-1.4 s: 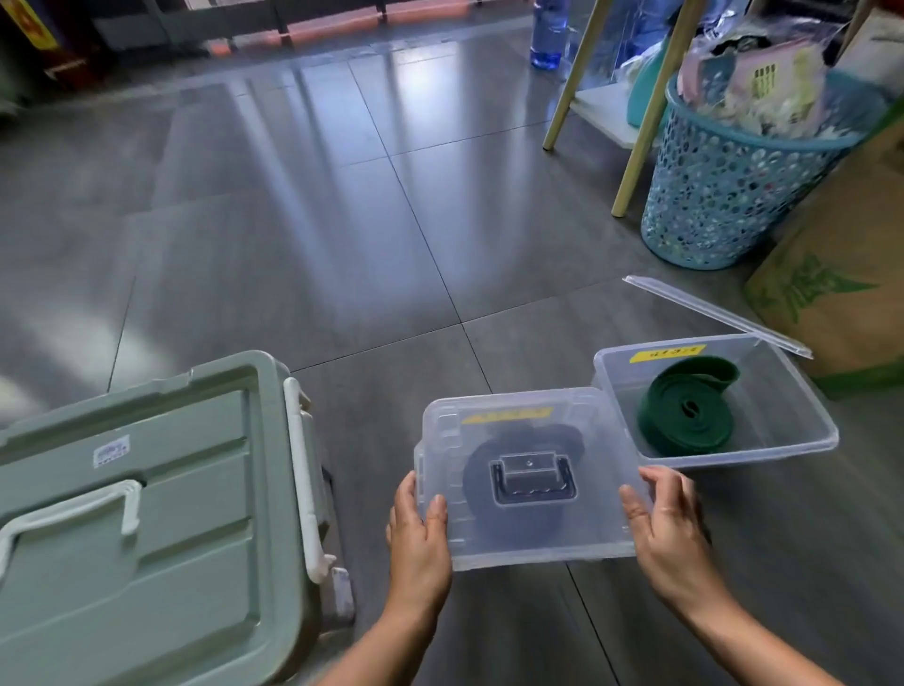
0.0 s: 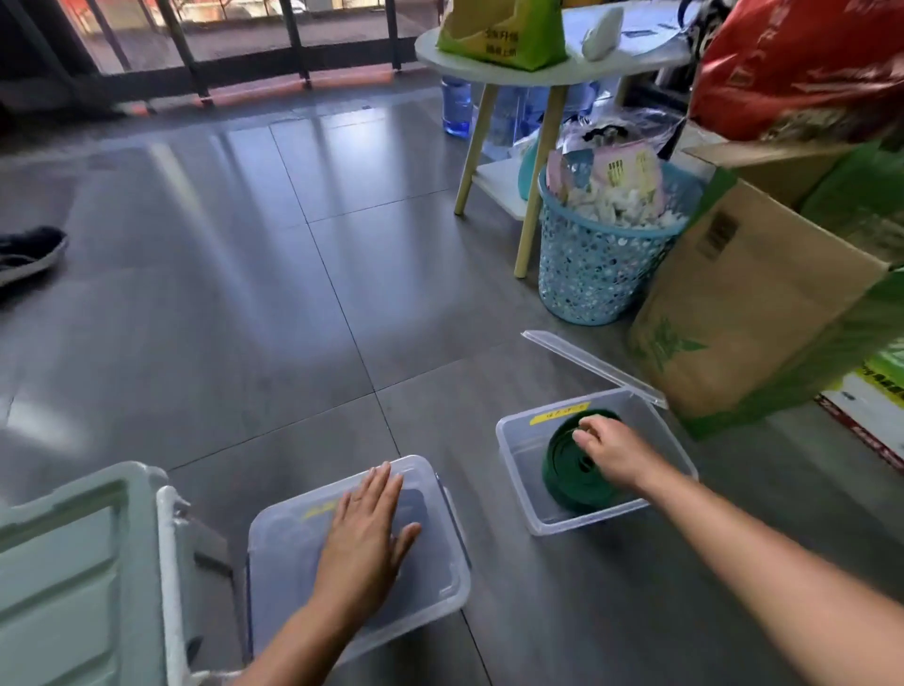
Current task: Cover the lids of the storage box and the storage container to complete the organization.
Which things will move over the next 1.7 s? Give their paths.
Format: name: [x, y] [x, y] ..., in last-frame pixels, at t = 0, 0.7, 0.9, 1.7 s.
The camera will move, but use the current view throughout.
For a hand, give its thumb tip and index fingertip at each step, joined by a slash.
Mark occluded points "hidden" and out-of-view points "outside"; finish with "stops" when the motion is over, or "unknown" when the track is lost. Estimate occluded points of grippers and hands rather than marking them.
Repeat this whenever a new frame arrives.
clear plastic lid: [595, 366] [573, 354] [577, 412] [597, 450]
left hand: [414, 499]/[400, 516] [525, 458]/[516, 443] [482, 434]/[509, 444] [521, 476]/[519, 458]
right hand: [574, 430]/[577, 428] [620, 385]/[618, 375] [644, 426]/[626, 419] [659, 428]/[655, 423]

